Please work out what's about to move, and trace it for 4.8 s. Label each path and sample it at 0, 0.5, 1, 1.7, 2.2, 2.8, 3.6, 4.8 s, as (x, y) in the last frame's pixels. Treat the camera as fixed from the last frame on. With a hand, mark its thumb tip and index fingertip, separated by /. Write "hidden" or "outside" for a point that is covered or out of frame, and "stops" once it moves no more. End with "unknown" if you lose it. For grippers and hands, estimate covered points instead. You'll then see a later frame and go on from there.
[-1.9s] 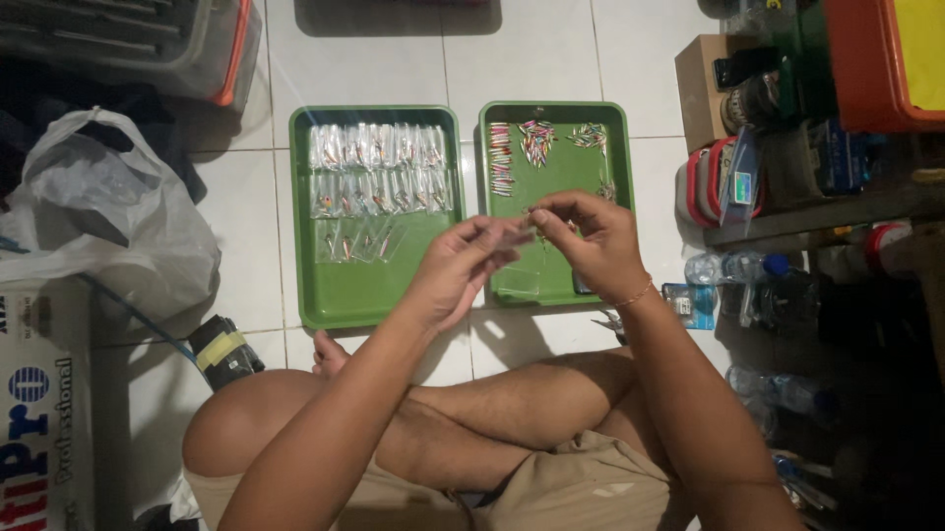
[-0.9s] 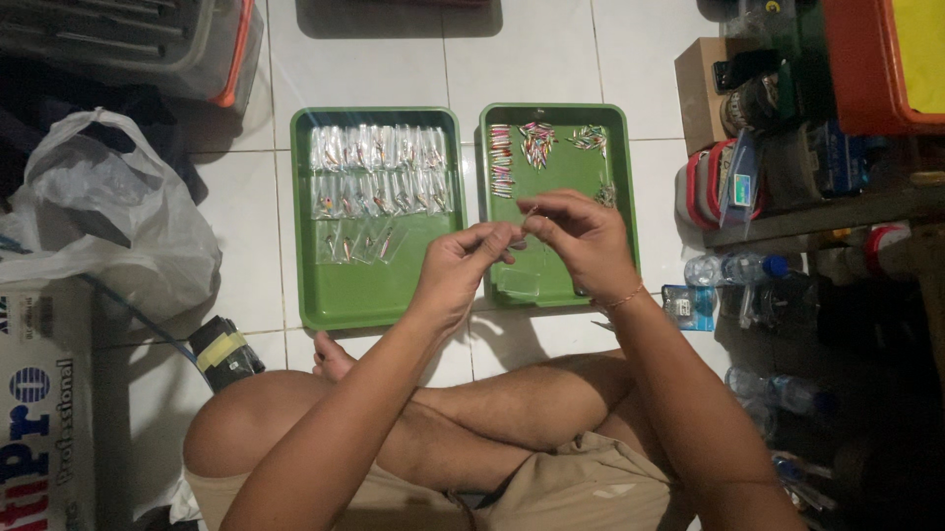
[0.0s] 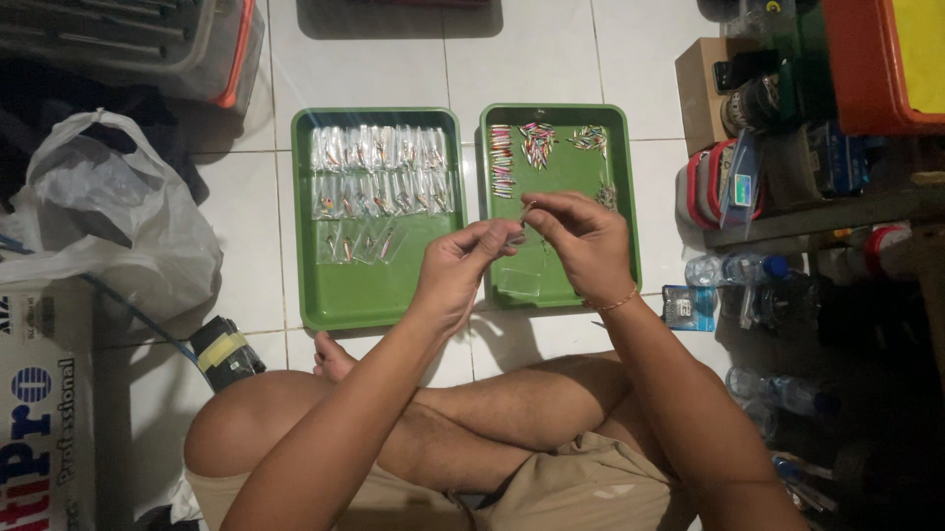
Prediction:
small clear plastic bag: (506, 237) (510, 239) (498, 236) (502, 236) (509, 230) (427, 229) (380, 246) (403, 236)
small fishing lure: (524, 217) (525, 230) (502, 234) (505, 234) (509, 234) (435, 229) hidden (404, 240)
left hand: (504, 225)/(516, 225) (503, 226)/(519, 226) (493, 228)/(500, 221) (496, 227)/(504, 222) (498, 232)/(505, 227) (337, 176)/(332, 174) (373, 267)/(359, 242) (844, 496)/(854, 403)
right hand: (525, 216)/(529, 197) (530, 216)/(530, 204) (556, 209)/(554, 198) (522, 224)/(522, 210) (530, 219)/(534, 208) (433, 223)/(435, 212) (393, 269)/(383, 234) (539, 283)/(529, 275)

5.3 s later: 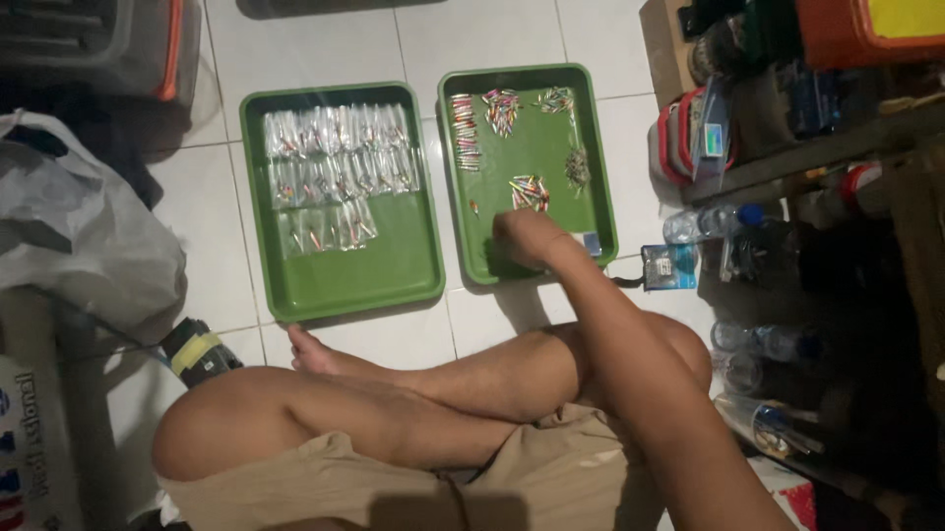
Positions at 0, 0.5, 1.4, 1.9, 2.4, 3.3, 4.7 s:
small clear plastic bag: hidden (518, 232) (486, 229) (485, 242) (483, 228) (479, 224) (474, 217)
right hand: (507, 243)/(498, 235) (537, 224)/(530, 207) (500, 200)/(487, 197) (493, 209)/(489, 194) (490, 204)/(484, 187) (484, 203)/(475, 196) (486, 202)/(482, 186)

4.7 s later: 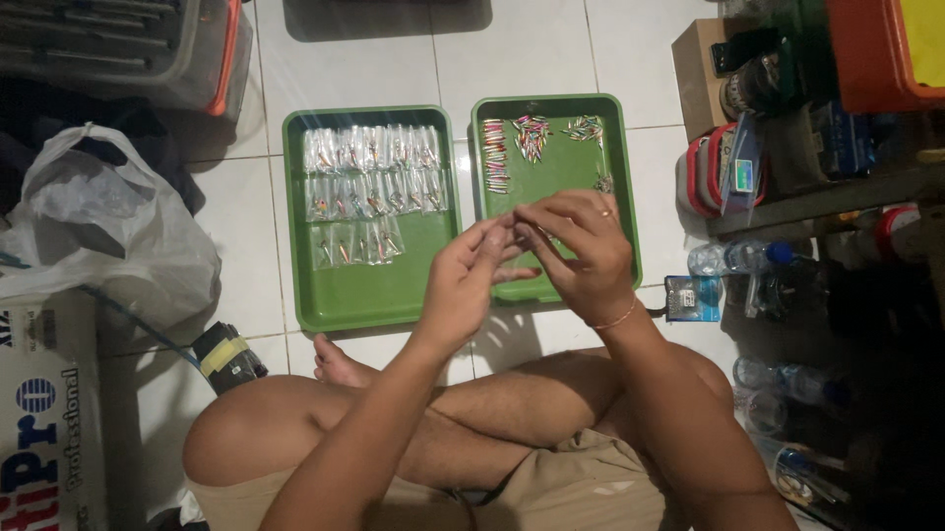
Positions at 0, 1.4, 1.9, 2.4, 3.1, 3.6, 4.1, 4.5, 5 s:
small clear plastic bag: (511, 239) (505, 243) (503, 238) (459, 197) (464, 199) (464, 200) (459, 197) (468, 202) (501, 229)
small fishing lure: hidden hidden hidden hidden hidden hidden hidden (546, 190) (564, 198)
left hand: (502, 235)/(521, 216) (505, 235)/(522, 253) (514, 236)/(523, 225) (461, 206)/(464, 193) (466, 203)/(471, 189) (456, 197)/(470, 188) (449, 195)/(461, 186) (461, 198)/(472, 189) (495, 216)/(514, 209)
right hand: (522, 225)/(521, 210) (503, 262)/(497, 273) (541, 224)/(539, 220) (543, 234)/(545, 232) (544, 233)/(541, 229) (540, 240)/(541, 234) (524, 214)/(521, 180) (551, 199)/(545, 176) (577, 195)/(579, 177)

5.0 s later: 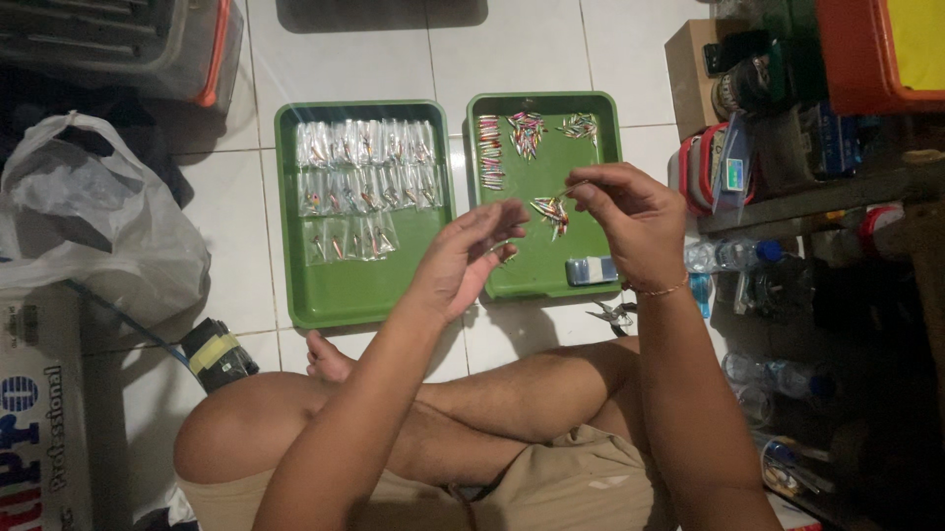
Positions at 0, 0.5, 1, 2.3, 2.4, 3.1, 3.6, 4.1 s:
small clear plastic bag: (499, 224) (515, 227) (524, 222) (524, 229) (524, 229) (496, 209) (496, 222) (501, 230)
small fishing lure: (563, 193) (544, 202) (538, 207) (531, 217) (532, 213) (524, 198) (522, 206) (525, 217)
left hand: (494, 211)/(512, 204) (504, 217)/(525, 212) (510, 213)/(533, 210) (511, 209)/(538, 238) (511, 205)/(542, 238) (507, 218)/(509, 191) (505, 218)/(502, 210) (527, 232)/(519, 219)
right hand: (576, 190)/(578, 172) (553, 202)/(553, 188) (552, 202)/(548, 193) (552, 216)/(541, 209) (553, 215)/(545, 206) (556, 186)/(566, 161) (540, 200)/(550, 173) (539, 201)/(546, 180)

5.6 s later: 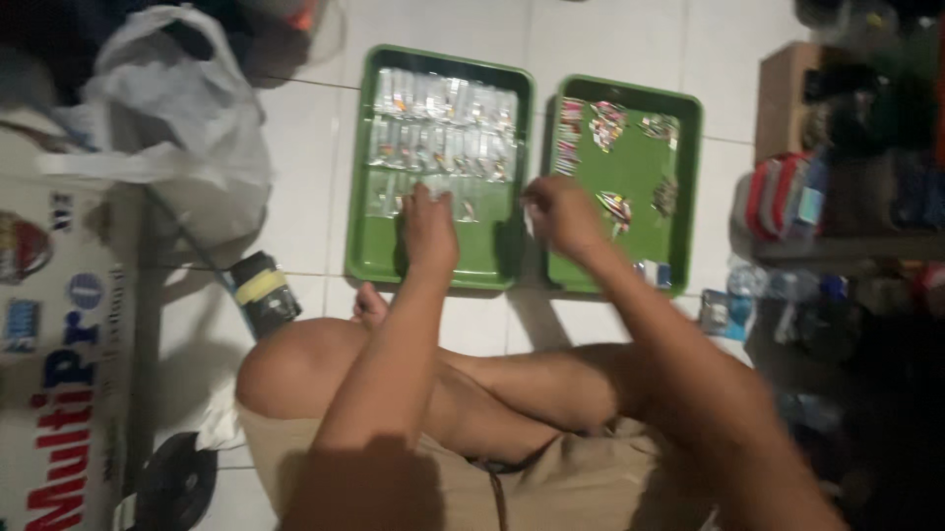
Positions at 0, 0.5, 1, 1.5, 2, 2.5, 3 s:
blue banded bundle of plastic bags: (653, 274) (649, 272) (705, 277) (690, 255) (697, 264) (693, 267) (689, 268)
left hand: (442, 209)/(446, 202) (486, 280)/(481, 273) (655, 245)/(667, 272) (637, 258)/(644, 252) (665, 253)/(663, 262) stops
right hand: (528, 211)/(524, 197) (658, 291)/(638, 254) (676, 294)/(673, 238) (662, 289)/(675, 222) (687, 253)/(692, 240) (680, 258)/(687, 238) (676, 260)/(688, 252)

